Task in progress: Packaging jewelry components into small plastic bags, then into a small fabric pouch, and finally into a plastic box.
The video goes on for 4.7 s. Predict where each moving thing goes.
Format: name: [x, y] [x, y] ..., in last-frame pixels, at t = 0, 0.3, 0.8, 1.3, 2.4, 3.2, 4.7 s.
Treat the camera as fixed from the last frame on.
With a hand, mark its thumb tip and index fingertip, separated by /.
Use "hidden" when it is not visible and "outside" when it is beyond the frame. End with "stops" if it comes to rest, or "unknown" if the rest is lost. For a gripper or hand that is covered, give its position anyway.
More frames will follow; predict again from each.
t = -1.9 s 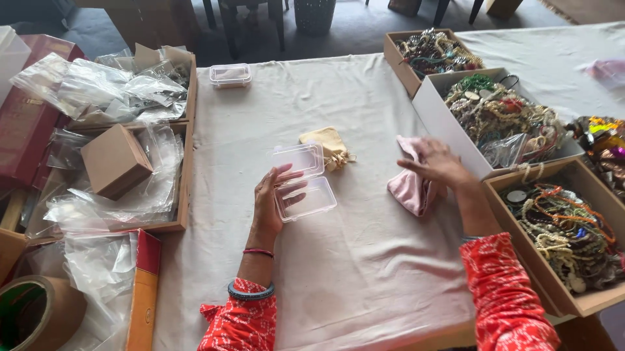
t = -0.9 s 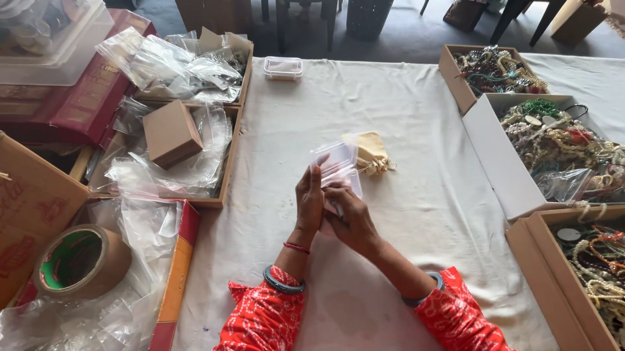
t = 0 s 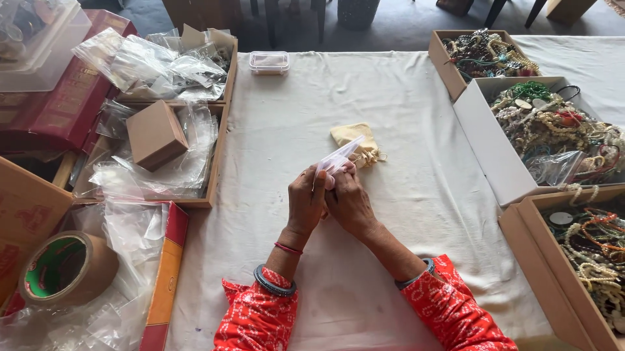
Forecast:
clear hinged plastic box: [335, 164] [316, 162] [334, 174] [329, 171] [345, 172] [332, 173] [314, 169]
pink cloth: [338, 175] [325, 177] [344, 165] [347, 154] [339, 180] [340, 165] [319, 181]
left hand: [322, 169]/[325, 161] [309, 164]/[318, 156] [314, 168]/[326, 158] [319, 168]/[331, 159] [315, 169]/[336, 162] [311, 167]/[330, 159] [299, 160]/[311, 152]
right hand: [323, 186]/[331, 176] [313, 203]/[316, 194] [336, 174]/[344, 156] [332, 179]/[334, 159] [329, 189]/[323, 178] [342, 171]/[346, 154] [315, 209]/[308, 200]

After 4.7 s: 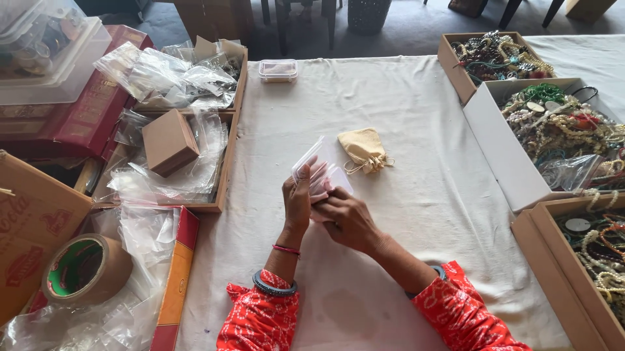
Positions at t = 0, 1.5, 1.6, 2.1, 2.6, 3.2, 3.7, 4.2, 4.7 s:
clear hinged plastic box: [319, 174] [328, 168] [327, 166] [338, 171] [297, 169] [300, 176] [293, 176] [289, 169] [315, 166]
pink cloth: [323, 185] [336, 182] [335, 180] [340, 186] [369, 176] [341, 186] [323, 185] [324, 198] [326, 196]
left hand: [304, 165]/[316, 156] [321, 170]/[328, 158] [322, 171]/[331, 162] [337, 178]/[335, 154] [277, 161]/[284, 148] [286, 163]/[302, 153] [274, 171]/[284, 158] [268, 176]/[274, 161] [313, 178]/[315, 158]
right hand: [321, 213]/[313, 204] [340, 189]/[334, 174] [339, 190]/[335, 174] [336, 207]/[331, 200] [377, 175]/[369, 169] [347, 182]/[345, 169] [329, 194]/[326, 171] [326, 205]/[324, 187] [327, 206]/[321, 190]

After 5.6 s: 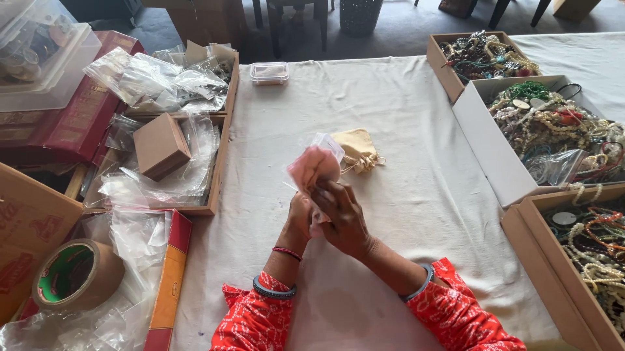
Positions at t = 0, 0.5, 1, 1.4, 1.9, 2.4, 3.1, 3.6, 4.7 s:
clear hinged plastic box: [316, 164] [321, 179] [305, 188] [308, 183] [322, 169] [333, 169] [289, 177] [263, 177] [263, 177]
pink cloth: [313, 172] [354, 185] [340, 198] [334, 180] [329, 205] [347, 193] [462, 191] stops
beige drawstring pouch: [356, 148] [356, 148] [356, 148] [356, 148] [356, 148] [356, 148] [356, 148] [356, 140] [343, 187]
left hand: [311, 186]/[327, 178] [318, 177]/[324, 168] [304, 174]/[307, 168] [301, 171]/[305, 165] [316, 174]/[326, 167] [328, 175]/[333, 177] [283, 172]/[261, 154] [300, 172]/[285, 153] [339, 183]/[339, 180]
right hand: [324, 209]/[315, 187] [364, 168]/[357, 171] [348, 187]/[339, 187] [346, 182]/[343, 179] [326, 214]/[319, 215] [338, 207]/[331, 205] [374, 177]/[364, 148] [372, 155]/[368, 141] [362, 179]/[357, 160]

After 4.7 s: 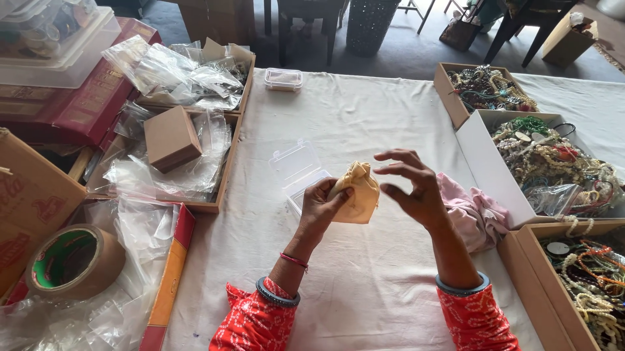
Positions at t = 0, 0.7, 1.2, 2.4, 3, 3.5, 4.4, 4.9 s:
beige drawstring pouch: [355, 195] [361, 185] [363, 200] [340, 187] [341, 190] [348, 191] [343, 198] [339, 192]
left hand: [352, 190]/[351, 187] [335, 175]/[334, 175] [359, 192]/[353, 168] [329, 183]/[326, 164] [332, 183]/[328, 165] [332, 184]/[332, 162] [329, 182]/[340, 180] [343, 194]/[335, 174]
right hand: [377, 188]/[375, 170] [364, 186]/[369, 166] [366, 188]/[364, 178] [367, 193]/[357, 185] [355, 197]/[348, 185] [353, 193]/[353, 191] [357, 195]/[354, 186] [365, 182]/[368, 164]

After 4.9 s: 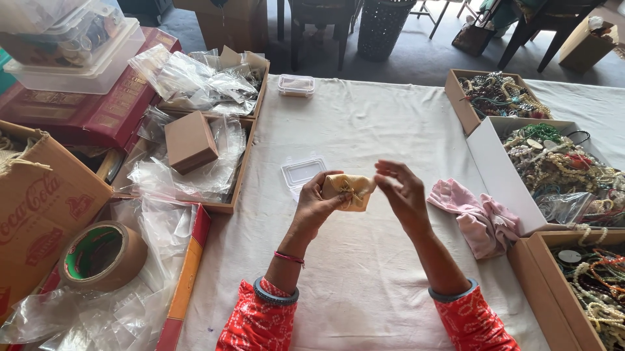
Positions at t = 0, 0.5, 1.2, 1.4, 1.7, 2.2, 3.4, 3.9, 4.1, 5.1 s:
clear hinged plastic box: [305, 176] [305, 176] [317, 178] [321, 179] [317, 176] [317, 176] [317, 176] [320, 184] [314, 194] [312, 197]
beige drawstring pouch: [349, 192] [321, 166] [322, 193] [323, 198] [320, 196] [320, 194] [323, 197] [323, 195] [317, 203] [312, 199]
left hand: [352, 195]/[345, 175] [282, 174]/[277, 166] [310, 208]/[294, 172] [314, 216]/[309, 179] [320, 206]/[312, 190] [317, 205]/[315, 193] [314, 210]/[323, 207] [321, 215]/[321, 208] [308, 214]/[312, 206] [301, 219]/[301, 198]
right hand: [374, 183]/[378, 166] [333, 163]/[333, 148] [335, 191]/[333, 184] [335, 196]/[332, 187] [328, 191]/[328, 182] [331, 205]/[327, 201] [334, 205]/[327, 202] [343, 160]/[335, 156] [335, 197]/[333, 193] [328, 215]/[333, 182]

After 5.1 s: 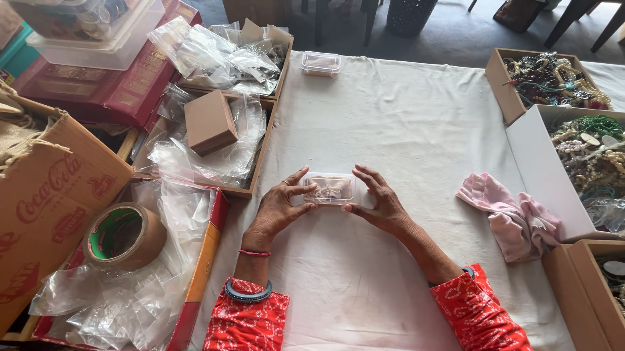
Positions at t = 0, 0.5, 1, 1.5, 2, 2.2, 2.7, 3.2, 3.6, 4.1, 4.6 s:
clear hinged plastic box: [329, 189] [329, 191] [331, 191] [335, 186] [358, 157] [376, 112] [371, 74] [361, 71] [352, 67] stops
beige drawstring pouch: [329, 191] [329, 192] [331, 192] [335, 187] [358, 159] [376, 114] [371, 75] [361, 73] [352, 69] stops
left hand: [316, 211]/[317, 189] [318, 212]/[318, 189] [301, 210]/[315, 176] [320, 205]/[318, 163] [326, 197]/[313, 165] [328, 195]/[322, 168] [330, 195]/[329, 174] [329, 196]/[331, 184] stops
right hand: [345, 209]/[352, 173] [344, 212]/[350, 175] [348, 205]/[357, 171] [357, 194]/[363, 174] [382, 161]/[382, 156] [396, 119]/[397, 117] [386, 76]/[390, 75] [378, 72]/[381, 70] [359, 73]/[370, 68] [354, 84]/[372, 68] [357, 89]/[373, 74]

